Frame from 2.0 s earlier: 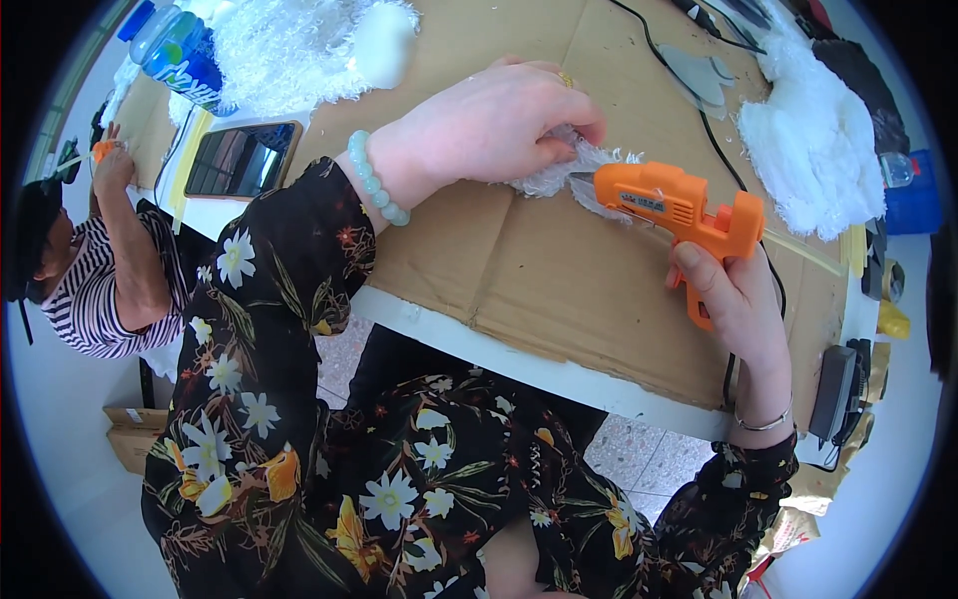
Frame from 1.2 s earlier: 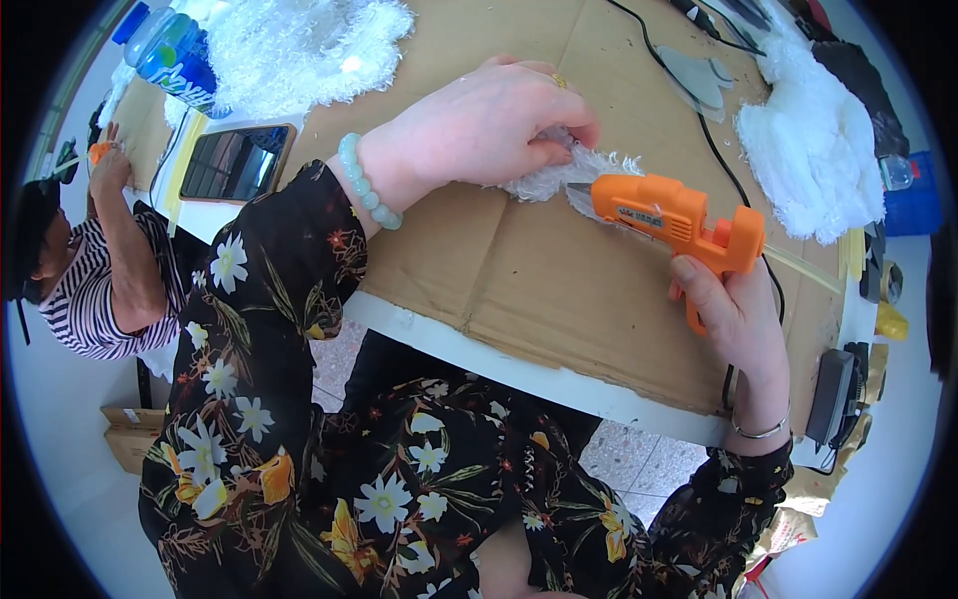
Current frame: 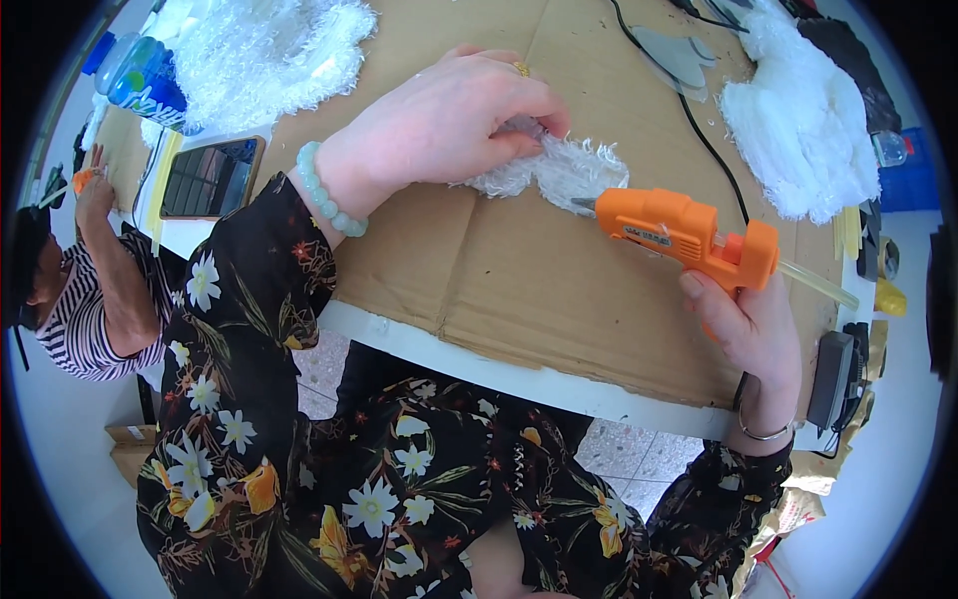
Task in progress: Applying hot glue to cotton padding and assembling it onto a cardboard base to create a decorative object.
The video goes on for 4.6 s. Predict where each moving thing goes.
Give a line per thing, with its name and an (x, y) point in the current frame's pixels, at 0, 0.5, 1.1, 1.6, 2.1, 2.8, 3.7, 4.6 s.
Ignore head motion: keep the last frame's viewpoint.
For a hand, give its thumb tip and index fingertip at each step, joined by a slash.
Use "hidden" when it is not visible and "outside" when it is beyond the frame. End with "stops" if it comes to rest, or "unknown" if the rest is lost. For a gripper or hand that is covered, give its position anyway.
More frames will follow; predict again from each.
orange hot glue gun: (687, 232) (680, 231) (703, 238) (728, 242) (717, 229) (713, 226) (708, 239) (719, 231)
left hand: (525, 140)/(547, 126) (529, 141)/(549, 127) (531, 140)/(553, 129) (531, 140)/(555, 131) (532, 141)/(556, 133) (528, 142)/(590, 145) (532, 144)/(580, 147) (529, 140)/(580, 146)
right hand: (688, 280)/(692, 254) (682, 279)/(684, 250) (704, 286)/(706, 263) (725, 288)/(723, 266) (716, 273)/(714, 255) (709, 272)/(711, 251) (707, 287)/(709, 268) (715, 279)/(717, 271)

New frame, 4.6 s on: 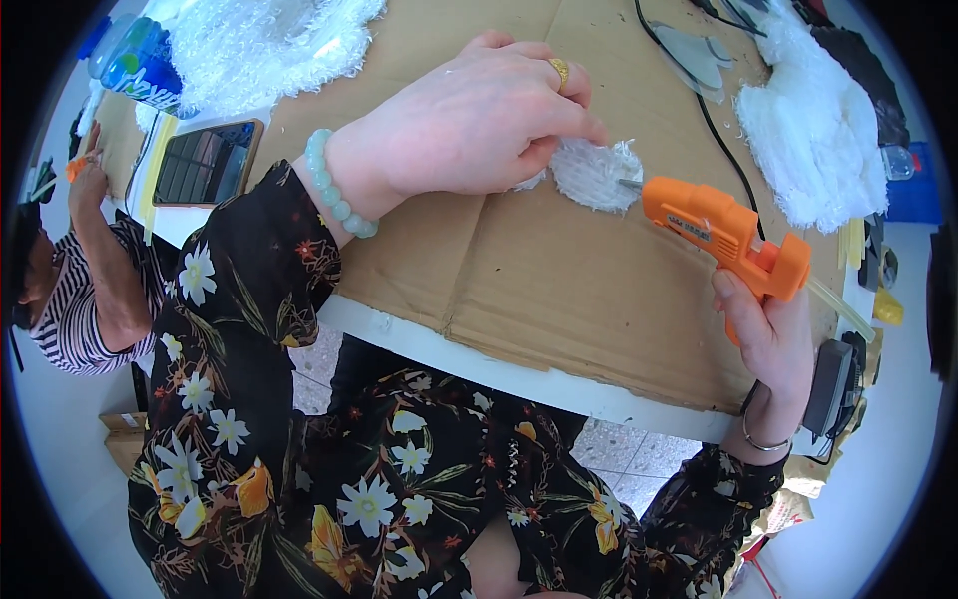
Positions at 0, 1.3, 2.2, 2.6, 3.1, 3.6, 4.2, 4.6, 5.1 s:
orange hot glue gun: (728, 231) (707, 240) (709, 227) (685, 226) (686, 205) (688, 209) (683, 206) (672, 209) (683, 213)
small white fluffy fabric piece: (564, 165) (568, 164) (575, 157) (573, 146) (573, 146) (573, 146) (573, 146) (573, 146) (600, 150)
left hand: (537, 128)/(589, 137) (539, 129)/(591, 135) (548, 121)/(607, 118) (539, 115)/(585, 100) (524, 194)/(545, 182) (544, 187)/(556, 181) (522, 185)/(551, 179) (522, 183)/(546, 181) (543, 167)/(558, 164)
right hand: (722, 280)/(723, 271) (701, 293)/(702, 270) (702, 281)/(706, 258) (684, 281)/(687, 245) (679, 246)/(678, 208) (680, 247)/(675, 250) (679, 249)/(665, 233) (666, 258)/(658, 237) (680, 258)/(676, 254)

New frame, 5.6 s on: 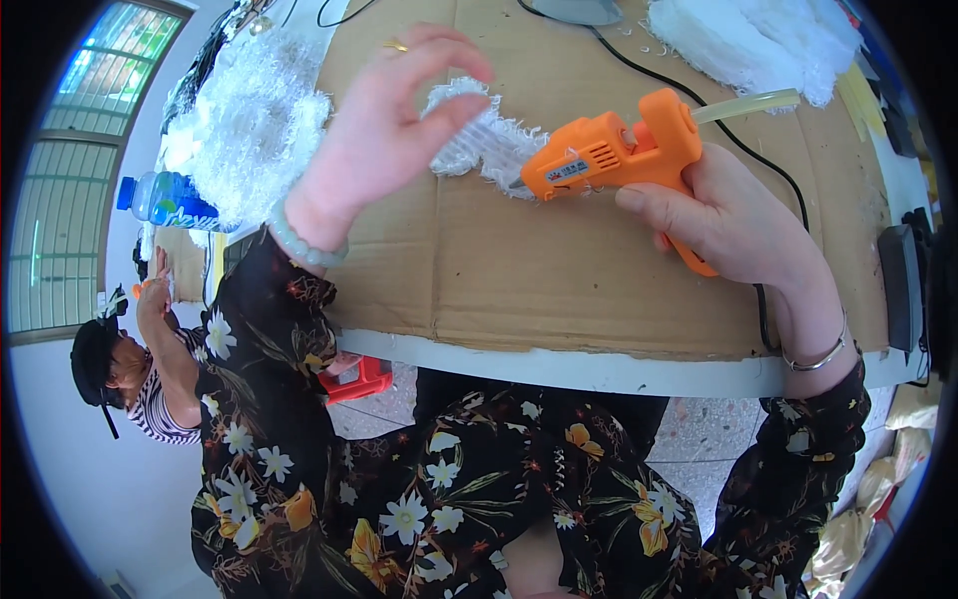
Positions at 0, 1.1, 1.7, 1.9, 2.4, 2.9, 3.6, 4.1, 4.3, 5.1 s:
orange hot glue gun: (621, 153) (625, 137) (622, 145) (632, 146) (664, 138) (657, 148) (661, 146) (723, 125) (731, 111) (709, 101)
small white fluffy fabric piece: (485, 141) (485, 141) (485, 141) (485, 141) (485, 141) (485, 141) (545, 140) (505, 89) (505, 138) (508, 135)
left hand: (471, 131)/(482, 86) (467, 198)/(474, 172) (484, 186)/(488, 177) (487, 188)/(492, 176) (474, 188)/(478, 174) (508, 203)/(526, 191) (522, 176)/(531, 155) (485, 106)/(492, 94) (494, 145)/(498, 136) (515, 180)/(516, 160)
right hand: (624, 198)/(653, 214) (634, 172)/(638, 188) (629, 189)/(628, 172) (638, 192)/(633, 165) (671, 186)/(660, 146) (665, 190)/(655, 168) (669, 189)/(657, 168) (742, 168)/(723, 153) (753, 156)/(728, 147) (722, 137)/(713, 161)

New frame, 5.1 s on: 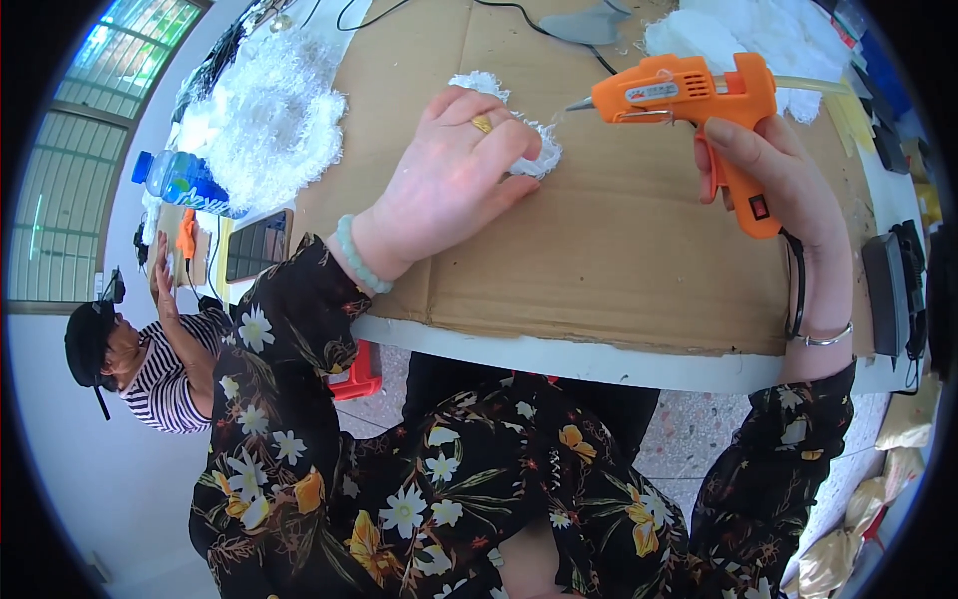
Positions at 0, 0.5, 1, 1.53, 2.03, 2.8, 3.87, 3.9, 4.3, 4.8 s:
orange hot glue gun: (696, 93) (684, 88) (693, 94) (685, 81) (683, 85) (680, 82) (696, 78) (707, 72) (859, 81) (828, 71)
small white fluffy fabric piece: (515, 127) (476, 146) (494, 129) (472, 125) (467, 119) (455, 97) stops
left hand: (519, 174)/(522, 151) (465, 202)/(459, 184) (481, 170)/(489, 158) (485, 177)/(473, 145) (476, 168)/(470, 158) (355, 116)/(372, 93) (465, 206)/(461, 143) (465, 203)/(461, 141) (395, 145)/(393, 121) (474, 176)/(461, 138)
right hand: (709, 121)/(703, 150) (705, 112)/(694, 150) (711, 119)/(697, 148) (705, 108)/(685, 127) (702, 113)/(690, 140) (698, 110)/(681, 126) (723, 106)/(699, 110) (731, 101)/(704, 105) (883, 105)/(839, 66) (853, 90)/(811, 71)

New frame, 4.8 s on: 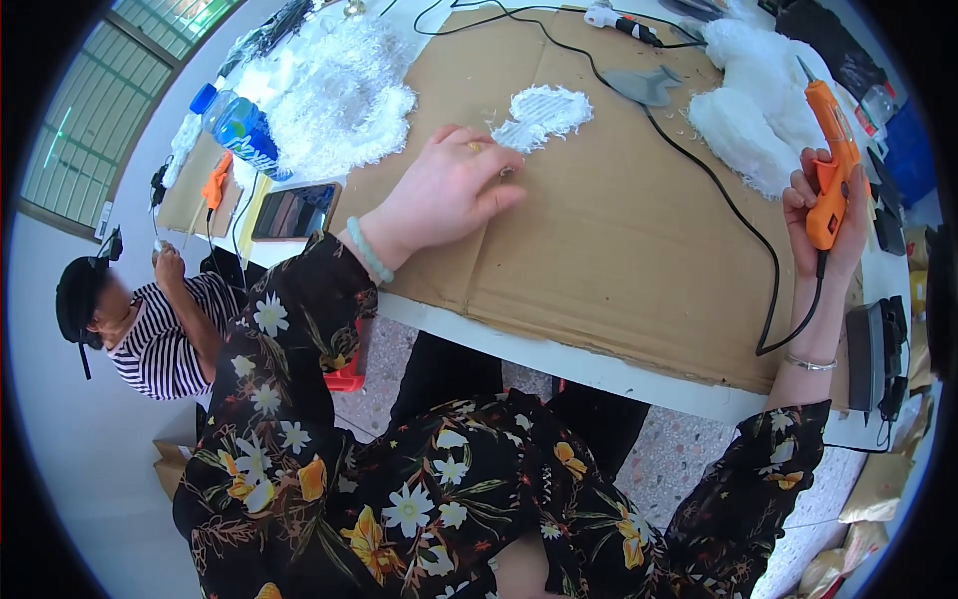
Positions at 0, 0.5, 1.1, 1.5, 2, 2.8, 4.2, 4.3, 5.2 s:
orange hot glue gun: (835, 150) (825, 144) (816, 142) (808, 137) (805, 135) (799, 131) (787, 130) stops
left hand: (517, 199)/(512, 163) (521, 133)/(525, 117) (497, 146)/(504, 132) (510, 157)/(515, 144) (505, 196)/(514, 166) (503, 66)/(509, 64) (544, 48)/(556, 60) (558, 65)/(564, 77) (537, 73)/(552, 61)
right hand: (855, 167)/(821, 150) (846, 157)/(807, 141) (838, 152)/(797, 142) (832, 149)/(790, 143) unknown

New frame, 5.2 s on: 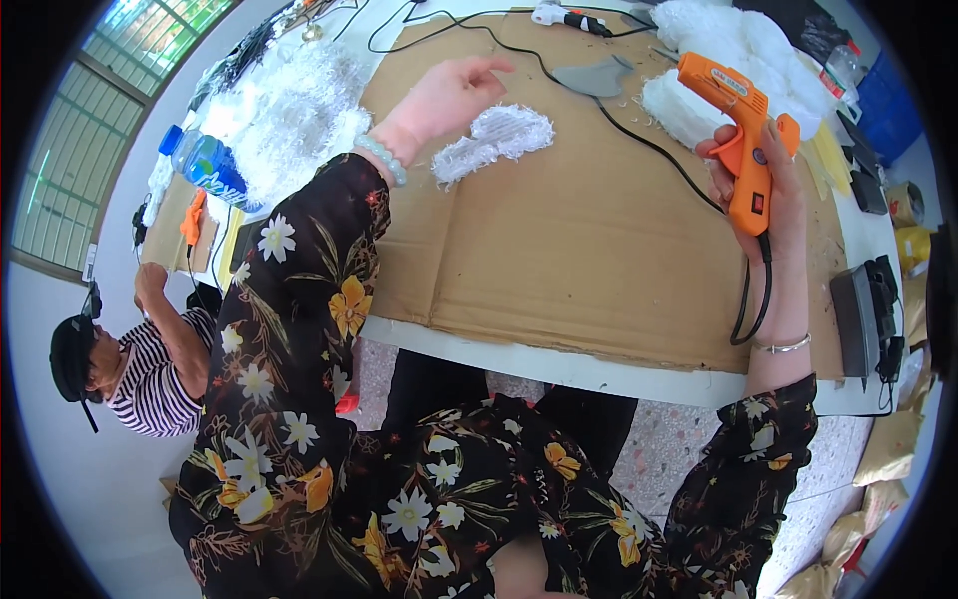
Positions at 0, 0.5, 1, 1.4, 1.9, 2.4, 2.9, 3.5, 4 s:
orange hot glue gun: (742, 112) (710, 105) (595, 93) (593, 116) (599, 112) (592, 114) (587, 117) (592, 115) (635, 88)
small white fluffy fabric piece: (493, 142) (498, 151) (512, 166) stops
left hand: (495, 83)/(509, 70) (534, 111)/(555, 102) (495, 109)/(509, 97) (499, 105)/(511, 94) (502, 109)/(516, 101) (504, 109)/(518, 100) (502, 109)/(518, 101) (503, 108)/(520, 102) (487, 94)/(503, 91)
right hand: (768, 121)/(723, 128) (732, 128)/(697, 124) (597, 134)/(593, 125) (591, 156)/(597, 149) (591, 151)/(604, 146) (587, 153)/(599, 149) (583, 157)/(600, 156) (590, 154)/(608, 158) (633, 118)/(638, 135)

